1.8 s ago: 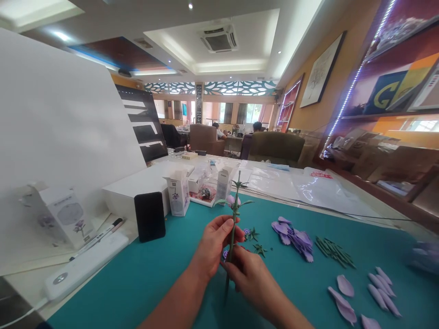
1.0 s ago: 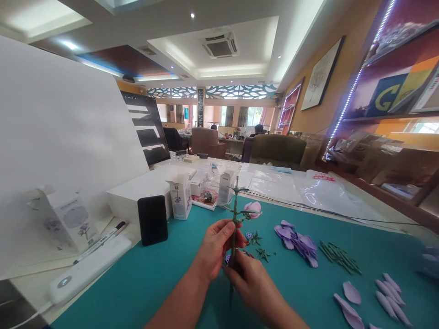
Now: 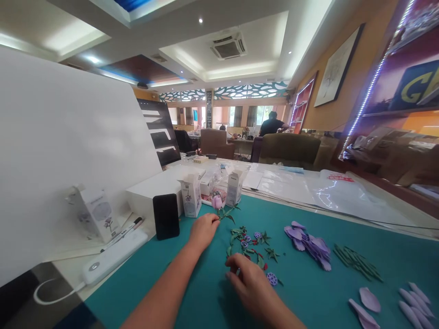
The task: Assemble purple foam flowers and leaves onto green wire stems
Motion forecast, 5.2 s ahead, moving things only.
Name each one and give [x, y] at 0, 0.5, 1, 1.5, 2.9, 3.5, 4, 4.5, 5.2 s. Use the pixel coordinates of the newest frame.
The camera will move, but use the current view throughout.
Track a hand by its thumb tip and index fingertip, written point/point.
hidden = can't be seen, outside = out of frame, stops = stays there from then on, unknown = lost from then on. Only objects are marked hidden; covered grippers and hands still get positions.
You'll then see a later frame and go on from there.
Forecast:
long green stem with pale pink bud: [202, 226] [197, 234] stops
round purple flower base: [272, 278] [272, 278] [272, 278] [272, 278] [272, 278] [269, 279] [259, 250] [238, 222] [239, 222]
left hand: [217, 221]/[221, 222] [209, 226]/[211, 229] [207, 227]/[208, 229] [208, 220]/[205, 226] [244, 224]/[246, 223] [256, 237]/[258, 243] [262, 249]/[259, 250] [240, 219]/[239, 222] [242, 219]/[239, 223]
right hand: [231, 274]/[227, 270] [229, 279]/[225, 279] [228, 280]/[225, 282] [228, 279]/[225, 282] [272, 274]/[270, 273] [273, 284]/[273, 282] [268, 257]/[267, 257] [242, 267]/[238, 268] [247, 267]/[246, 277]

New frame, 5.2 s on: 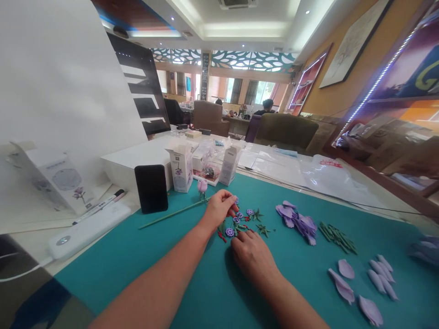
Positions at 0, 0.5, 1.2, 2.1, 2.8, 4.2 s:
round purple flower base: [235, 199] [236, 200] [254, 219] [249, 214] [252, 215] [256, 216]
small green connector pin: hidden hidden [257, 224] [258, 213] [256, 216] hidden
left hand: [238, 197]/[234, 201] [237, 198]/[234, 201] [256, 218]/[252, 218] [250, 211]/[250, 209] [252, 210]/[251, 211] [258, 223]/[260, 218]
right hand: [238, 242]/[236, 252] [238, 247]/[237, 257] [255, 218]/[254, 220] [260, 217]/[261, 214] [255, 221]/[257, 222] [258, 221]/[259, 223]

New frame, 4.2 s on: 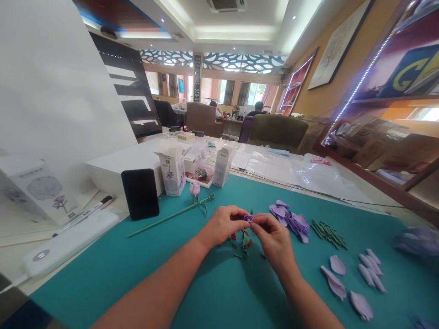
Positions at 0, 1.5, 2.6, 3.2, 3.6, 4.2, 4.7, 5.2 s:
narrow pale lilac petal: [373, 257] [373, 257] [373, 257] [373, 253] [375, 240] [261, 216] [256, 221] [254, 222]
left hand: [251, 226]/[252, 220] [249, 222]/[248, 219] [248, 216]/[245, 215] [250, 217]/[249, 219] [254, 225]/[252, 220] [253, 230]/[254, 223] [253, 232]/[253, 227] [254, 231]/[254, 226]
right hand: [250, 223]/[252, 225] [248, 221]/[248, 217] [301, 220]/[294, 219] [375, 250]/[380, 261] [368, 238]/[369, 243] [259, 217]/[263, 214] [254, 221]/[256, 220] [253, 222]/[255, 222]

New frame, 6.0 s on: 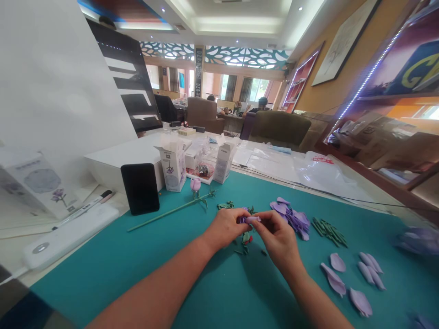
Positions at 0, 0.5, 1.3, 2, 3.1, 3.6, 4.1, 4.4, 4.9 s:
narrow pale lilac petal: [252, 220] [255, 218] [256, 215] [254, 213] [258, 214] [257, 214] [256, 211] [257, 213] [259, 215]
broad purple petal: hidden hidden hidden hidden [421, 317] [356, 239] [265, 229] [264, 226] [264, 224]
left hand: [254, 226]/[254, 224] [255, 224]/[256, 223] [253, 222]/[255, 220] [252, 218]/[249, 213] [254, 219]/[250, 214] [254, 224]/[255, 215] [253, 219]/[256, 212] [255, 220]/[258, 215] [260, 221]/[260, 219]
right hand: [251, 220]/[253, 219] [253, 218]/[255, 218] [258, 217]/[255, 215] [381, 266]/[371, 260] [429, 310]/[420, 306] [352, 236]/[353, 235] [268, 228]/[264, 230] [264, 232]/[265, 232] [268, 229]/[265, 232]

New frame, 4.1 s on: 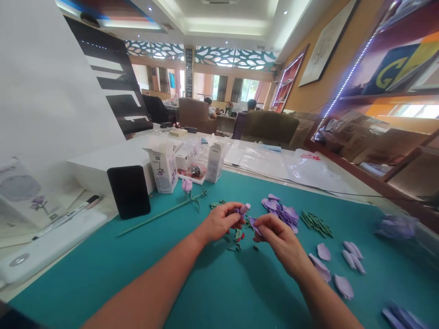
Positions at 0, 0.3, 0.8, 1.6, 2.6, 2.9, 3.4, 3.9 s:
broad purple petal: [254, 225] [254, 222] [254, 220] [253, 222] [252, 223] [250, 215] stops
left hand: [243, 216]/[247, 209] [245, 217]/[248, 212] [250, 217]/[250, 216] [250, 220]/[251, 220] [250, 220]/[251, 220] [241, 216]/[245, 213] [242, 215]/[244, 210] [243, 215]/[243, 209]
right hand: [257, 224]/[254, 226] [254, 228]/[255, 228] [257, 225]/[255, 228] [255, 227]/[254, 231] [254, 228]/[252, 229] [266, 220]/[264, 211] [285, 219]/[279, 218] [426, 300]/[417, 298]

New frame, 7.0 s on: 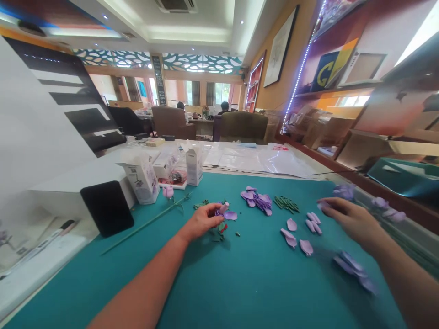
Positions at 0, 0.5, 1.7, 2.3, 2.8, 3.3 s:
narrow pale lilac petal: [224, 207] [225, 208] [229, 215] stops
broad purple petal: [230, 216] [231, 217] [235, 220] [234, 222] [234, 224] [235, 228]
broad purple petal: hidden [240, 202] [231, 208] [231, 210] stops
left hand: [225, 219]/[227, 211] [225, 217]/[227, 211] [224, 218]/[230, 213] [223, 220]/[230, 215] [224, 221]/[229, 217] [230, 222]/[230, 222]

